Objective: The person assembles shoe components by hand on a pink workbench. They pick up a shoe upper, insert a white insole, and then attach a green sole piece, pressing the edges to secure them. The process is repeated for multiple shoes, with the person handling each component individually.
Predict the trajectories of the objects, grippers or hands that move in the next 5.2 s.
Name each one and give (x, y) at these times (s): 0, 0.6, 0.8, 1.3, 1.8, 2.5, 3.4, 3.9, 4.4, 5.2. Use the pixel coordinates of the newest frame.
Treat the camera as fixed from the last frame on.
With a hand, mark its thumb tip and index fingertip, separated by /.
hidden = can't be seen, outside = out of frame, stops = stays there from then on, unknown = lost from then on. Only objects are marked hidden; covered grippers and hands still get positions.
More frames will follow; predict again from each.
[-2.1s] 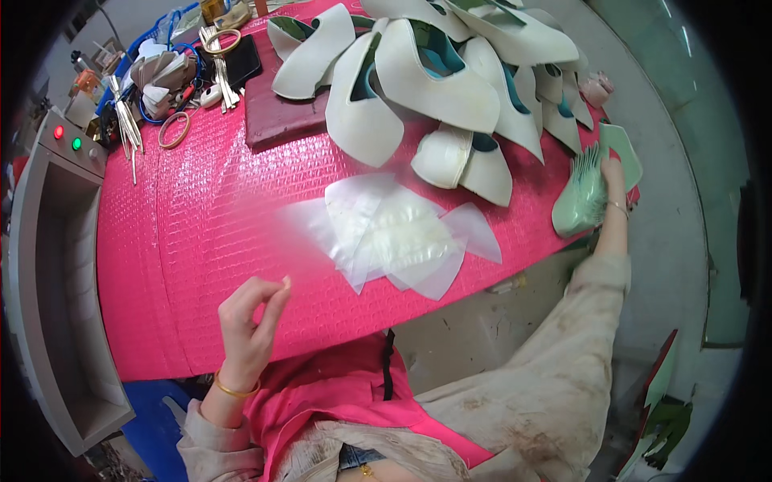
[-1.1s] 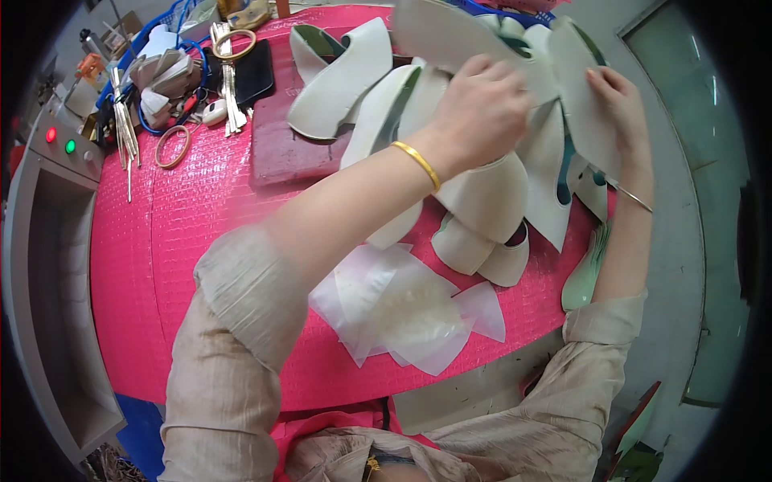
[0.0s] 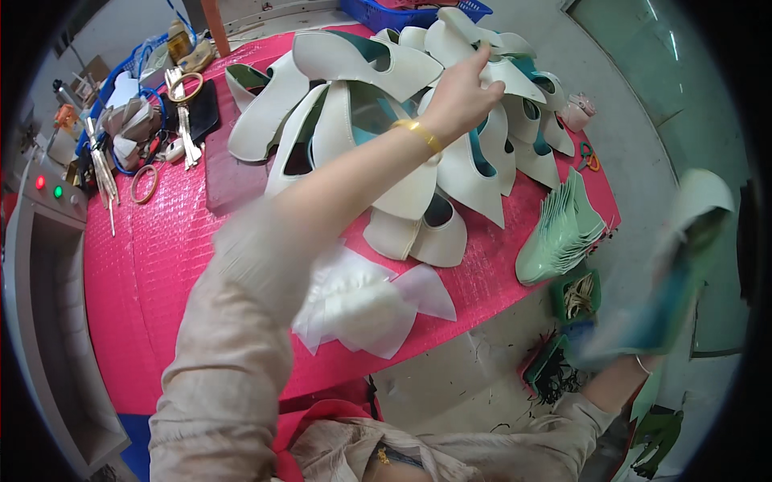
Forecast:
white shoe upper with teal and green lining: (669, 265) (193, 347) (186, 354) (269, 424) stops
translucent triangular toe piece: (297, 278) (297, 278) (297, 278) (297, 278) (297, 278) (303, 276) (164, 332) (212, 363) (431, 387) (302, 378)
thin cream tape strip: hidden hidden hidden hidden hidden hidden hidden (208, 307) (197, 324) (182, 348)
left hand: (507, 84)/(485, 46) (160, 328)/(147, 286) (155, 317)/(152, 287) (375, 299)/(378, 271) (374, 297)/(380, 274) (381, 296)/(380, 271) (191, 284)/(202, 267) (210, 324)/(215, 308) (272, 274)/(254, 237) (183, 358)/(187, 350)
right hand: (686, 250)/(683, 216) (302, 310)/(280, 304) (341, 239)/(339, 220) (356, 232)/(348, 214) (351, 222)/(344, 208) (340, 234)/(353, 234) (240, 256)/(216, 239) (268, 335)/(255, 274) (479, 365)/(471, 359) (325, 345)/(304, 328)

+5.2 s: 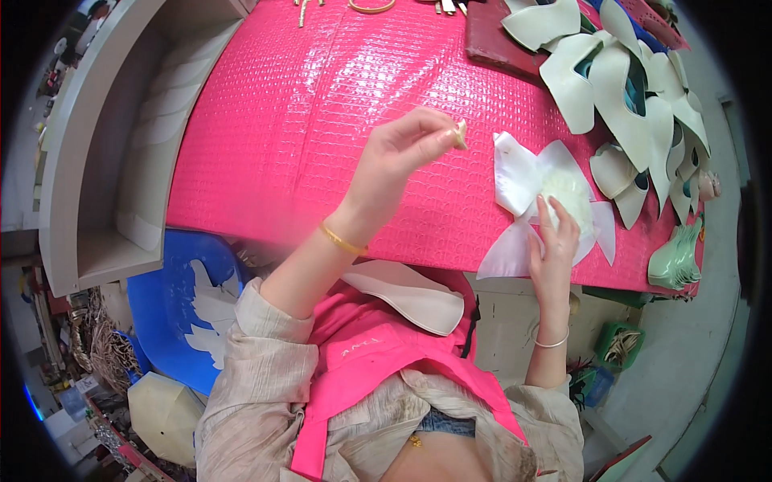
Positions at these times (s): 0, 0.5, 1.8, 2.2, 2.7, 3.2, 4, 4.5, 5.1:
white shoe upper with teal and green lining: (408, 294) (408, 294) (408, 294) (408, 294) (408, 294) (407, 290) (405, 283) (463, 269) (377, 328)
thin cream tape strip: (460, 134) (447, 207) (396, 206) (349, 264) hidden hidden hidden hidden hidden
left hand: (450, 146)/(461, 141) (434, 221)/(435, 206) (323, 180)/(343, 188) (332, 199)/(364, 168) (172, 222)/(212, 148) (248, 308)/(231, 269) (343, 318)/(332, 315) (317, 333)/(320, 320) (317, 372)/(315, 311)
right hand: (543, 231)/(541, 203) (451, 210)/(460, 200) (440, 223)/(449, 220) (361, 235)/(351, 216) (224, 298)/(217, 219) (194, 243)/(197, 196) (413, 295)/(399, 264) (503, 320)/(533, 271) (404, 343)/(367, 292)

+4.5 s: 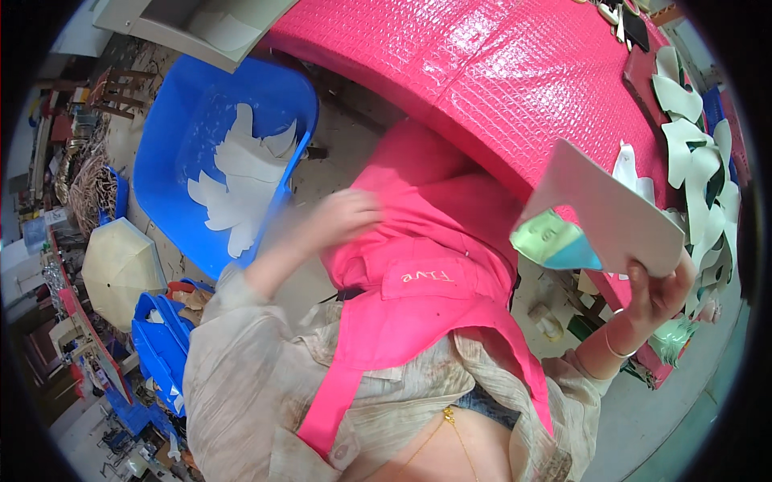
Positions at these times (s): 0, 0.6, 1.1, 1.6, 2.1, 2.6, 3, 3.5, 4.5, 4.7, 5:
white shoe upper with teal and green lining: (597, 217) (541, 225) (539, 108) (539, 114) (506, 119) (499, 119) (500, 117) (500, 130) (532, 66) (553, 53) (567, 37)
translucent triangular toe piece: (600, 242) (600, 242) (600, 242) (606, 280) (547, 98) (506, 81) (506, 79) (510, 83) (524, 5) outside hidden
left hand: (373, 224)/(383, 211) (484, 238)/(514, 168) (553, 47)/(555, 23) (655, 139)/(664, 138) (482, 91)/(488, 47) (483, 66)/(477, 79) (482, 71)/(472, 80) (487, 104)/(509, 83) (485, 58)/(501, 78) (518, 24)/(532, 34) (559, 42)/(567, 47)
right hand: (627, 270)/(665, 238) (585, 243)/(598, 173) (630, 228)/(638, 229) (616, 299)/(616, 286) (565, 105)/(537, 95) (529, 82)/(524, 101) (529, 83)/(527, 105) (538, 102)/(552, 119) (541, 135)/(565, 63) (596, 95)/(617, 59) (578, 71)/(586, 64)

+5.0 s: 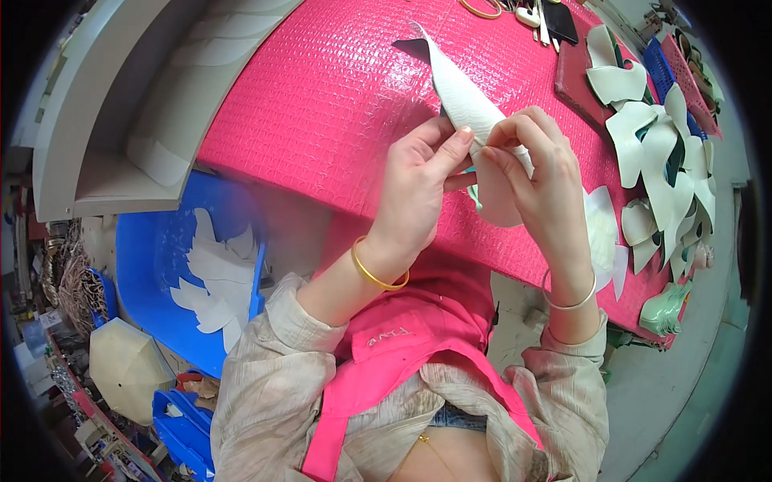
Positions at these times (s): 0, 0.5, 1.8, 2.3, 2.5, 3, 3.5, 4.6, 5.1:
white shoe upper with teal and green lining: (473, 120) (472, 127) (479, 151) (476, 132) (474, 152) (464, 151) (454, 146) (453, 107) (466, 113)
white curved heel stiffener: hidden hidden hidden hidden hidden hidden hidden (160, 161) (141, 153)
left hand: (465, 129)/(477, 124) (457, 132)/(469, 124) (476, 169)/(480, 142) (483, 178)/(496, 170) (461, 162)/(479, 151) (483, 152)/(488, 140) (486, 149)/(480, 131) (187, 163)/(185, 154) (150, 172)/(154, 144)
right hand: (492, 151)/(501, 141) (492, 155)/(498, 150) (510, 172)/(516, 161) (488, 172)/(495, 166) (508, 183)/(512, 177) (526, 235)/(538, 234) (515, 236)/(519, 228) (468, 198)/(448, 170) (471, 232)/(453, 217)

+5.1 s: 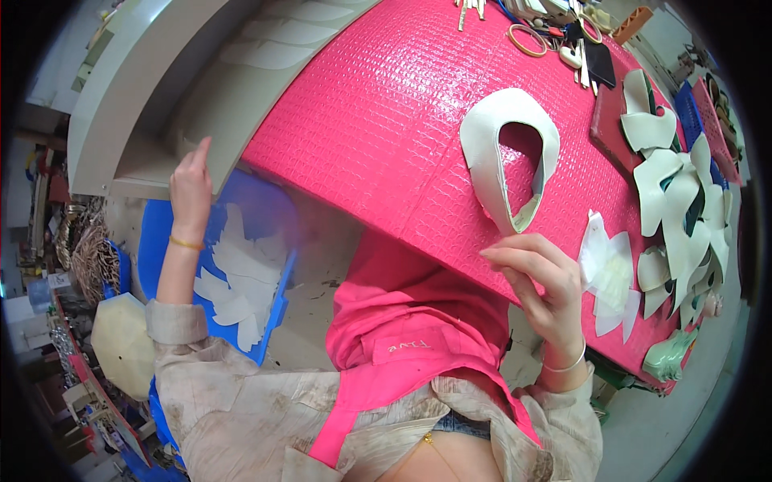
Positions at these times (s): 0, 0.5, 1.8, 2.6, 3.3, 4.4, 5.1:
white shoe upper with teal and green lining: (509, 157) (509, 157) (602, 139) (597, 122) (540, 126) (522, 155) (523, 168)
white curved heel stiffener: (191, 139) (406, 263) (620, 167) (617, 133) (570, 200) (522, 201) (517, 226)
left hand: (199, 160)/(206, 133) (386, 102)/(435, 74) (609, 138)/(606, 181) (642, 43)/(649, 93) (534, 204)/(547, 189) (521, 238)/(523, 191) (524, 237)/(525, 195)
right hand: (504, 270)/(492, 255) (428, 312)/(379, 219) (630, 174)/(632, 149) (566, 154)/(606, 139) (620, 197)/(629, 189) (538, 160)/(546, 156) (530, 180)/(539, 177)

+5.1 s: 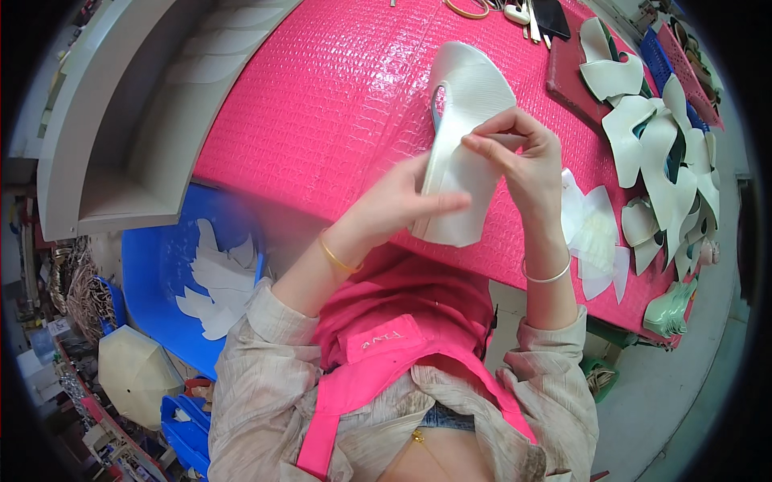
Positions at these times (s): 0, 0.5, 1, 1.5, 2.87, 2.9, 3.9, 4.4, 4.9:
white shoe upper with teal and green lining: (464, 130) (460, 138) (466, 114) (414, 107) (466, 106) (464, 105) (407, 75) (446, 76) (554, 160)
white curved heel stiffener: (461, 193) (456, 202) (462, 144) (413, 126) (477, 106) (476, 105) hidden hidden hidden
left hand: (469, 204)/(469, 159) (469, 198)/(470, 161) (446, 132)/(453, 122) (360, 69)/(400, 86) (460, 161)/(466, 153) (456, 160)/(463, 155) (381, 64)/(348, 79) outside (543, 56)/(554, 78)
right hand: (465, 140)/(477, 135) (468, 142)/(466, 123) (508, 68)/(496, 67) (445, 161)/(433, 168) (494, 124)/(460, 106) (486, 136)/(455, 113) (440, 62)/(457, 51) (493, 62)/(469, 70) (617, 46)/(599, 35)

